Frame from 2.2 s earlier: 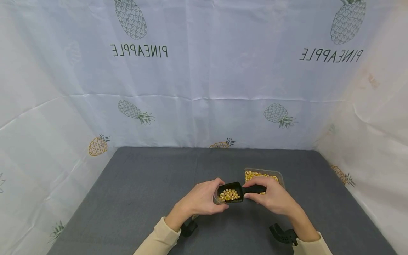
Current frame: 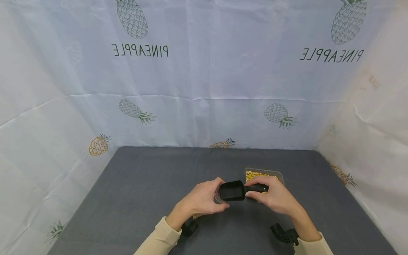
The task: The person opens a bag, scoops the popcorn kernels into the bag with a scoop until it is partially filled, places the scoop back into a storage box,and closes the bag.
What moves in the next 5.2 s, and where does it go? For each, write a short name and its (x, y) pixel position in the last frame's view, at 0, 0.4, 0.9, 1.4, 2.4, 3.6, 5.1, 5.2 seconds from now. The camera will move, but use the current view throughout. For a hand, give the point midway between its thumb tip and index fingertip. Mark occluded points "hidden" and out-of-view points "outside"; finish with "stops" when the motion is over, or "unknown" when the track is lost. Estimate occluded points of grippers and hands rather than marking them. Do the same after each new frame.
black plastic scoop: (240, 190) (242, 187) (248, 182) (260, 181) (282, 186) (278, 186) stops
left hand: (228, 199) (226, 195) stops
right hand: (246, 193) (250, 189) (258, 185) (270, 183) (292, 188) (284, 189) stops

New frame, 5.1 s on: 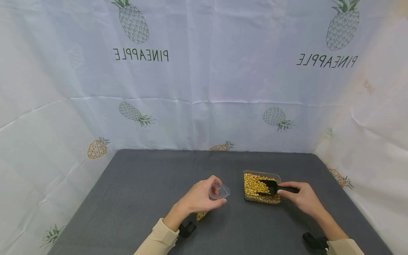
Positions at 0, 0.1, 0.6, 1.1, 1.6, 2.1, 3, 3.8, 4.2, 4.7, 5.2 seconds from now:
black plastic scoop: (274, 187) (274, 187) (278, 188) (279, 187) (275, 182) (271, 179) (260, 178) (250, 181) (245, 184) (241, 186) (240, 188)
right hand: (280, 191) (281, 191) (286, 192) (288, 191) (284, 186) (280, 182) (269, 180) (259, 184) (254, 186) (249, 189) (247, 189)

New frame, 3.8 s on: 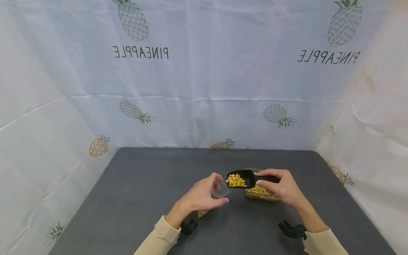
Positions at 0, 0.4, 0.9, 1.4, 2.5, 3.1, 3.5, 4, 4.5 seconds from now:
black plastic scoop: (251, 178) (245, 182) (242, 184) (240, 186) (238, 188) stops
right hand: (259, 181) (254, 184) (250, 187) (248, 187) (244, 190) stops

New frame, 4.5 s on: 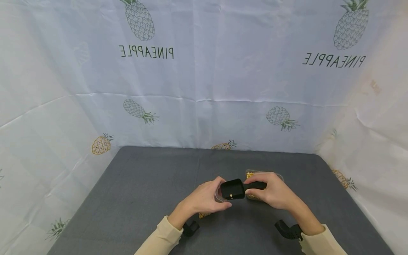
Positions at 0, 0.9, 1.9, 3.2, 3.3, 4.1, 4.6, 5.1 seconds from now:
black plastic scoop: (240, 188) (244, 189) (261, 186) (282, 185) (282, 186) (278, 188) (276, 188) (272, 187)
right hand: (245, 191) (250, 191) (270, 189) (292, 188) (292, 188) (285, 191) (281, 190) (276, 192)

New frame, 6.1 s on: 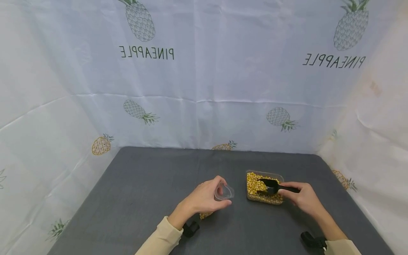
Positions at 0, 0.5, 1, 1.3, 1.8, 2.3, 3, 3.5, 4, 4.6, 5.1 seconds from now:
black plastic scoop: (275, 186) (276, 186) (277, 187) (277, 186) (276, 184) (273, 182) (262, 181) (253, 181) (246, 185) (244, 187) (242, 189)
right hand: (281, 190) (283, 189) (284, 189) (285, 189) (285, 188) (281, 186) (271, 183) (262, 185) (255, 189) (251, 189) (248, 190)

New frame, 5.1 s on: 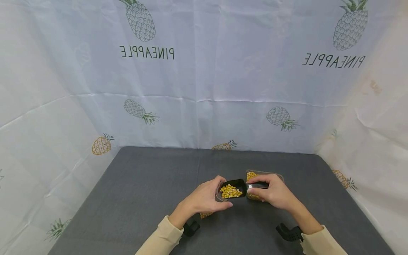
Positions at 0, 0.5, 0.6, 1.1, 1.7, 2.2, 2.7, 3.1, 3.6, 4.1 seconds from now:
black plastic scoop: (242, 188) (240, 188) (240, 188) (239, 187) (238, 188) (239, 187) (244, 187) (251, 187) (259, 187) (268, 186)
right hand: (249, 189) (246, 190) (246, 190) (244, 190) (243, 189) (245, 189) (252, 188) (259, 188) (268, 187) (277, 188)

